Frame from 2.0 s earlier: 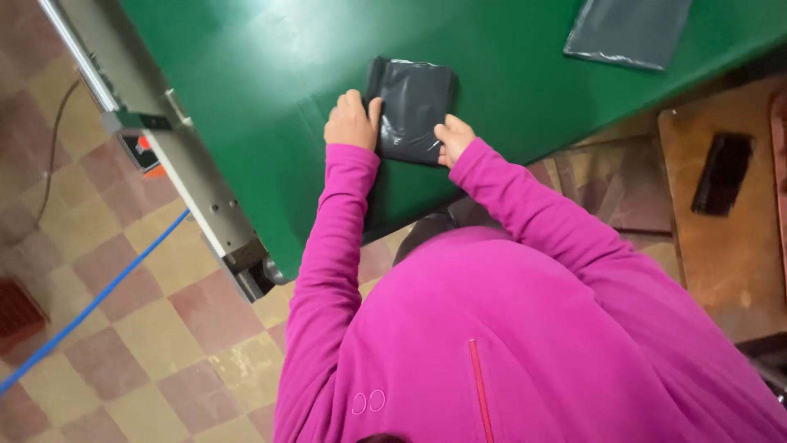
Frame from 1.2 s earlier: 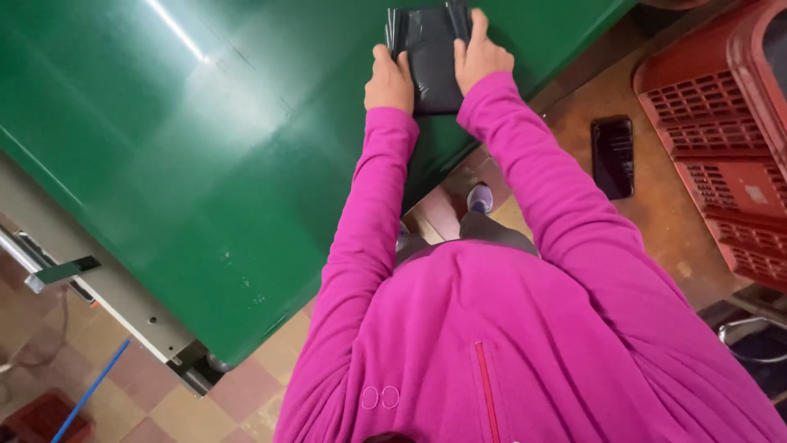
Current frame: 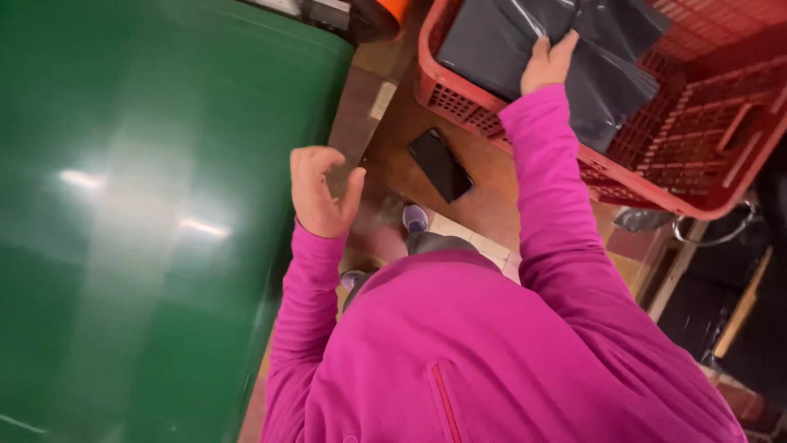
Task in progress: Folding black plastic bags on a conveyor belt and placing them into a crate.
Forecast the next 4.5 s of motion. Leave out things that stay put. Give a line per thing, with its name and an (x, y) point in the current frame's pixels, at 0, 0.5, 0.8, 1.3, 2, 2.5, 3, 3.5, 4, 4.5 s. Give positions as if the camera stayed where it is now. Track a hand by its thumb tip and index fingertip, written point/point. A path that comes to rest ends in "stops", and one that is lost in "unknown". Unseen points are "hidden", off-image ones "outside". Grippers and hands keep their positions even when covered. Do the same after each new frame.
black plastic bag: hidden hidden outside outside (40, 245) (76, 211) (26, 226) (87, 207) (139, 193) (172, 230)
left hand: (360, 167)/(338, 158) (300, 279)/(299, 299) (267, 307)/(260, 319) (263, 283)/(234, 269) (83, 218)/(83, 217) (83, 217)/(85, 219) (110, 236)/(135, 204) (136, 244)/(110, 240) (206, 203)/(157, 182) (227, 272)/(232, 265)
right hand: (549, 38)/(574, 21) (376, 164)/(377, 152) (330, 226)/(324, 217) (325, 223)/(312, 218) (181, 118)/(163, 92) (130, 120)/(107, 98) (100, 140)/(92, 140) (218, 172)/(203, 172) (190, 196)/(159, 155) (260, 263)/(228, 263)

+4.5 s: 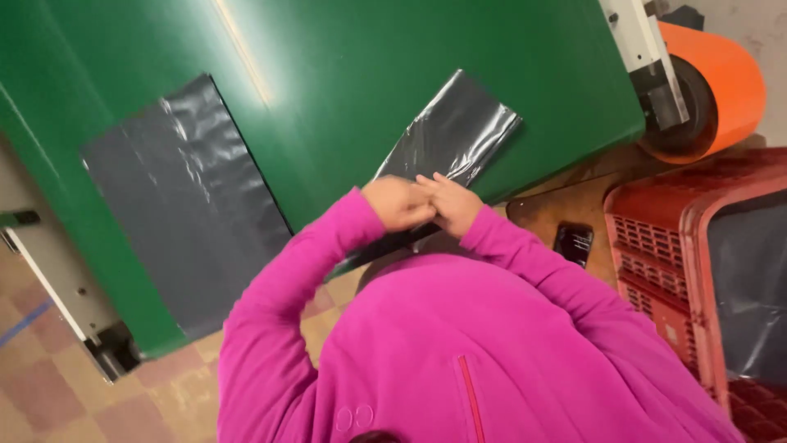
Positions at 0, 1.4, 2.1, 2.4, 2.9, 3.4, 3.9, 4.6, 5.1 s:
black plastic bag: (445, 141) (418, 88) stops
black plastic bag: (187, 207) (241, 192) (201, 129) (187, 133) (198, 127) (200, 151) (198, 152) (257, 140) (286, 127)
left hand: (424, 205)/(423, 200) (248, 298)/(242, 295) (130, 148)/(129, 145) (133, 151)/(125, 145) (131, 139)/(102, 123) (88, 155)/(153, 140) (177, 207)/(164, 195) (211, 138)/(224, 150) (239, 116)/(223, 106)
right hand: (433, 212)/(412, 192) (361, 252)/(364, 244) (263, 67)/(256, 85) (219, 69)/(218, 45) (228, 71)/(226, 46) (231, 142)/(220, 141) (253, 154)/(247, 153) (278, 176)/(270, 165) (309, 144)/(321, 131)

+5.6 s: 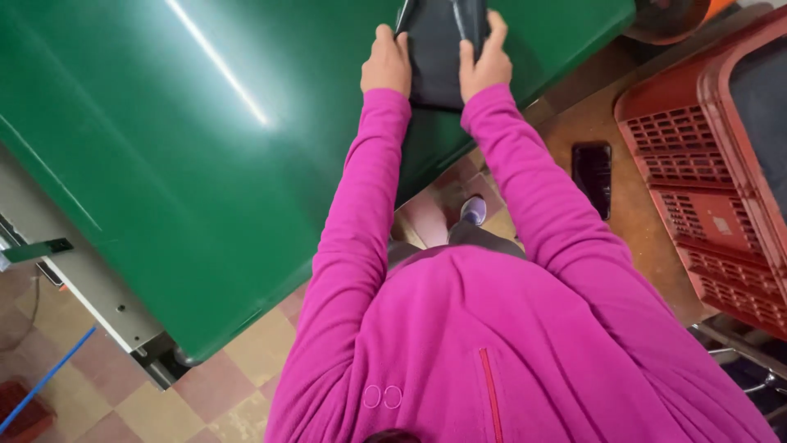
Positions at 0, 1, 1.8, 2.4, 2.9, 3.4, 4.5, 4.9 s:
black plastic bag: (440, 47) (687, 119) outside hidden hidden hidden hidden hidden
black plastic bag: (440, 54) (655, 118) outside hidden hidden hidden hidden hidden
black plastic bag: hidden hidden hidden (366, 60) (397, 109) (384, 92) (368, 112) (384, 108)
left hand: (405, 31)/(390, 38) (700, 109)/(747, 66) (504, 225)/(497, 207) (421, 241)/(401, 210) (424, 238)/(427, 224) (283, 117)/(282, 107) (301, 124)/(331, 93) (305, 154)/(308, 140)
right hand: (468, 38)/(498, 6) (721, 117)/(736, 93) outside (474, 211)/(465, 200) (522, 180)/(514, 167) (446, 39)/(442, 7) (365, 37)/(363, 33) (438, 103)/(427, 100)

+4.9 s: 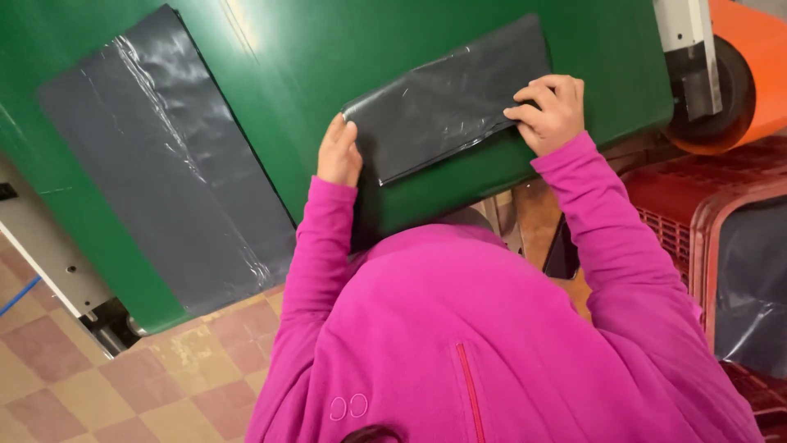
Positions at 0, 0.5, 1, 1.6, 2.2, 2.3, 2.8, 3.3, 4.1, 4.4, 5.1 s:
black plastic bag: (449, 101) (462, 104) (460, 123) (439, 154) (427, 151) stops
black plastic bag: (170, 166) (170, 166) (170, 166) (170, 166) (170, 166) (170, 166) (234, 217) (202, 196) (210, 168) (208, 156) (214, 196)
left hand: (349, 123)/(352, 107) (481, 119)/(467, 73) (436, 172)/(404, 110) (399, 155)/(406, 182) (356, 179)/(335, 181) (310, 254)/(307, 256) (224, 312)/(225, 308) (90, 269)/(120, 256) (130, 180)/(103, 166) (139, 159)/(172, 146) (179, 258)/(160, 244)
right hand: (518, 119)/(511, 113) (518, 129)/(517, 113) (486, 118)/(515, 56) (461, 201)/(454, 192) (476, 171)/(486, 168) (429, 233)/(430, 235) (336, 272)/(338, 266) (277, 201)/(263, 195) (218, 111)/(216, 85) (205, 105)/(198, 94) (257, 211)/(244, 208)

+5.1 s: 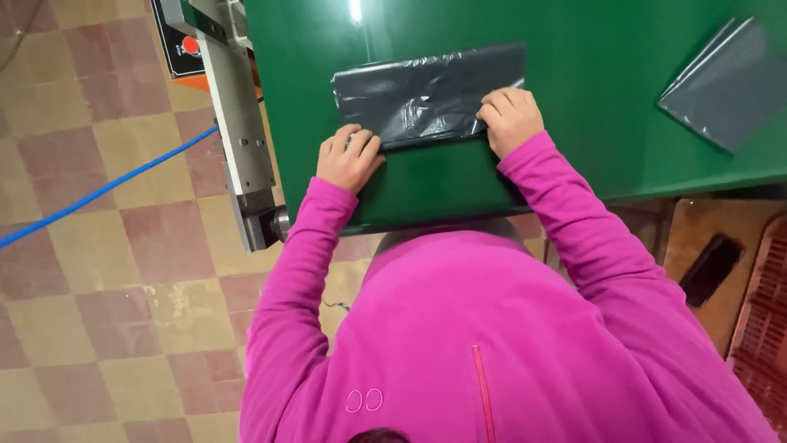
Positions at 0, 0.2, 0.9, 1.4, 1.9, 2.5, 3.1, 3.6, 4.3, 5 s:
black plastic bag: (728, 84) (728, 84) (728, 84) (718, 70) (708, 55) outside outside hidden hidden hidden
black plastic bag: (430, 98) (439, 106) (488, 101) (719, 93) (710, 63) outside outside hidden hidden hidden
black plastic bag: hidden hidden hidden hidden hidden hidden hidden hidden (619, 78) (607, 17)
left hand: (379, 159)/(374, 135) (392, 168)/(389, 164) (455, 76)/(438, 67) (665, 67)/(649, 53) (679, 33)/(654, 16) outside (782, 268)/outside (579, 220)/(593, 180) (560, 174)/(583, 161) outside
right hand: (486, 125)/(479, 115) (441, 170)/(423, 142) (493, 133)/(487, 118) (716, 104)/(761, 95) (716, 69)/(775, 50) outside outside (765, 278)/(772, 278) (599, 192)/(613, 169) outside

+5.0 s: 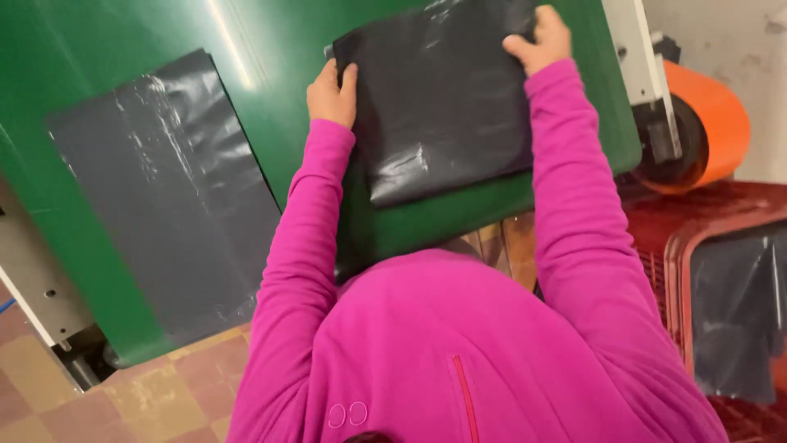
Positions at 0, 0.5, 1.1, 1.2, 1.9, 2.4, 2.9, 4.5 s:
black plastic bag: (440, 98) (440, 91) (445, 109) (448, 115) (476, 129) (461, 169) (449, 159) (389, 171)
black plastic bag: (170, 203) (170, 203) (170, 203) (170, 203) (170, 203) (170, 203) (170, 203) (239, 223)
left hand: (352, 64)/(334, 60) (366, 81)/(343, 59) (316, 106)/(369, 97) (341, 115)/(357, 109) (464, 139)/(460, 98) (387, 218)/(384, 194) (390, 137)/(395, 159) (195, 348)/(183, 348)
right hand: (510, 38)/(522, 12) (467, 36)/(473, 0) (494, 118)/(490, 112) (498, 143)/(491, 136) (434, 131)/(450, 87) (431, 211)/(429, 171) (460, 181)/(455, 181) (331, 293)/(332, 275)

